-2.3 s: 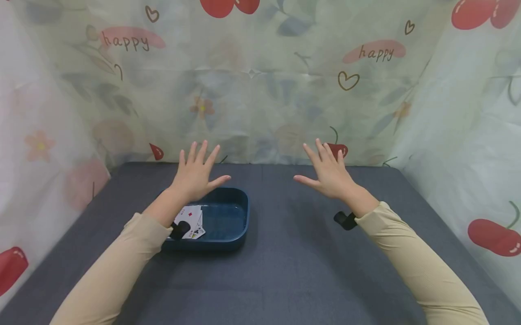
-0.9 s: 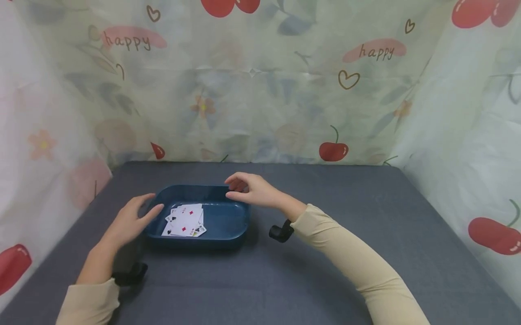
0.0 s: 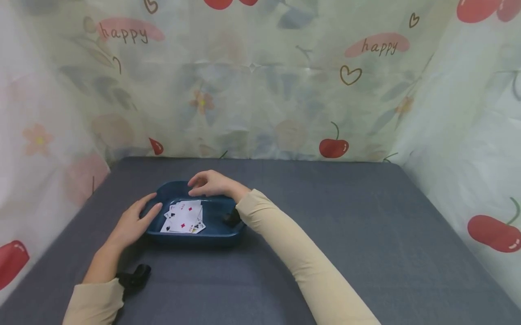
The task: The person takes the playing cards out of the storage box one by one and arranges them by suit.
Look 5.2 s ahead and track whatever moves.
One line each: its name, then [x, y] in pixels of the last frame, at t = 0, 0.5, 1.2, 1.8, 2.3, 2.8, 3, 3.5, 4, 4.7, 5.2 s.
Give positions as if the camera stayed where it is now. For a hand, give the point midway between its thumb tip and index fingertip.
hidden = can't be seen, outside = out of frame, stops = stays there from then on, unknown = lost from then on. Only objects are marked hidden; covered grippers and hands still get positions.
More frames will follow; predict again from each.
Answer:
two of diamonds card: [187, 217] [187, 217] [183, 218] [177, 207] [204, 190] [245, 169] [256, 167] [263, 179] [265, 182] [259, 185] [259, 185]
right hand: [193, 189] [194, 203] [196, 210] [196, 203] [211, 177] [251, 158] [264, 158] [269, 168] [267, 171] [264, 169] [222, 173]

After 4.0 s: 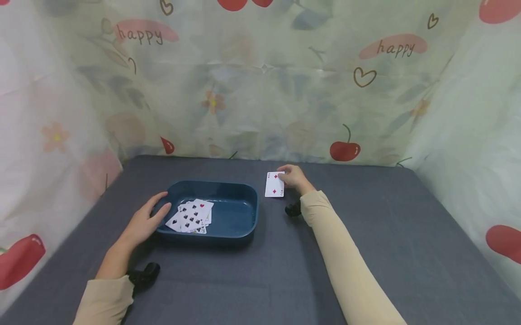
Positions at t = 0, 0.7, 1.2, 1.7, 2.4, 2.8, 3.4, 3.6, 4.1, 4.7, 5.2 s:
eight of spades card: [190, 216] [190, 216] [190, 216] [190, 216] [190, 216] [188, 218] [188, 213] [191, 202] [216, 187] [269, 176] [295, 176]
right hand: [276, 172] [273, 171] [233, 174] [200, 192] [196, 204] [197, 206] [198, 203] [202, 193] [223, 175] [271, 162] [295, 168]

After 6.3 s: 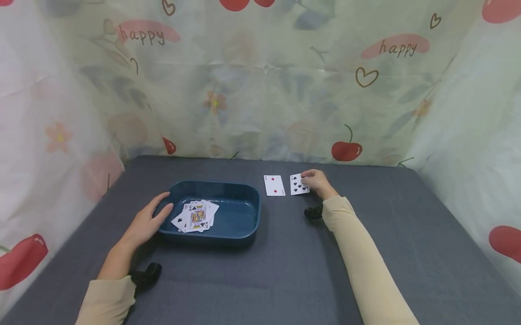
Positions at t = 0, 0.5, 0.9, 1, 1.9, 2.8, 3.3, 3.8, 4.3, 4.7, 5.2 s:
king of clubs card: [198, 216] [198, 216] [198, 216] [198, 216] [198, 216] [198, 216] [196, 219] [195, 219] [198, 200] [206, 192] [233, 178]
right hand: [301, 178] [303, 174] [268, 170] [261, 172] [207, 192] [203, 204] [202, 209] [205, 212] [205, 195] [214, 182] [240, 165]

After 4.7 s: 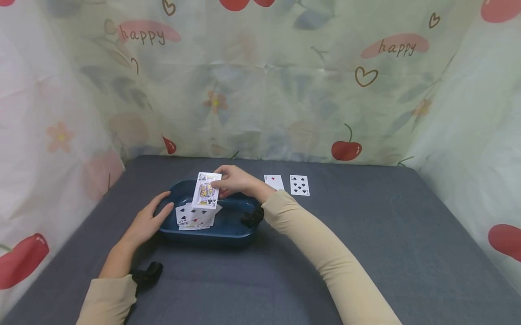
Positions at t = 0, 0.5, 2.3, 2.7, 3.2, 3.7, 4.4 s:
king of clubs card: [207, 190] [233, 177] [324, 182] [324, 185] stops
right hand: [214, 182] [240, 164] [328, 177] [328, 180] [330, 180] [306, 172] [240, 177]

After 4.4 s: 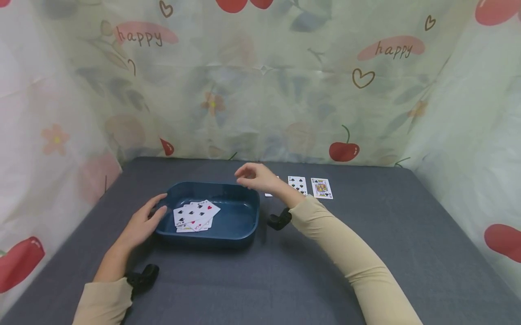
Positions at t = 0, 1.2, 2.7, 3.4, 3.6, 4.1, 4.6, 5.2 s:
five of spades card: [189, 214] [189, 214] [197, 206] [237, 184] [256, 183] [292, 190] [302, 203] [301, 209]
right hand: [238, 178] [196, 203] [207, 200] [247, 180] [265, 179] [299, 183] [307, 198] [307, 203]

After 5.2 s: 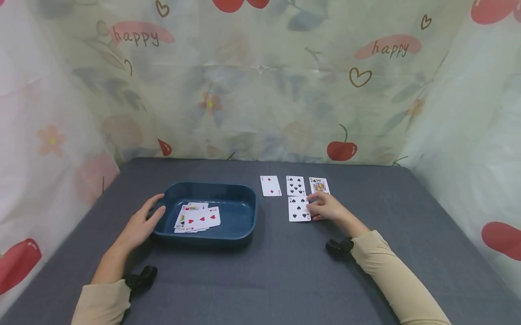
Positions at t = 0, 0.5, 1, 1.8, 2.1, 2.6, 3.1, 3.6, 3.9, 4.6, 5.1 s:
three of hearts card: [203, 218] [203, 218] [203, 218] [203, 218] [203, 218] [201, 218] [203, 222] [202, 215] [206, 204] [236, 187] [269, 184]
right hand: [305, 202] [294, 193] [247, 187] [204, 195] [199, 204] [202, 211] [206, 215] [206, 206] [211, 196] [240, 178] [273, 176]

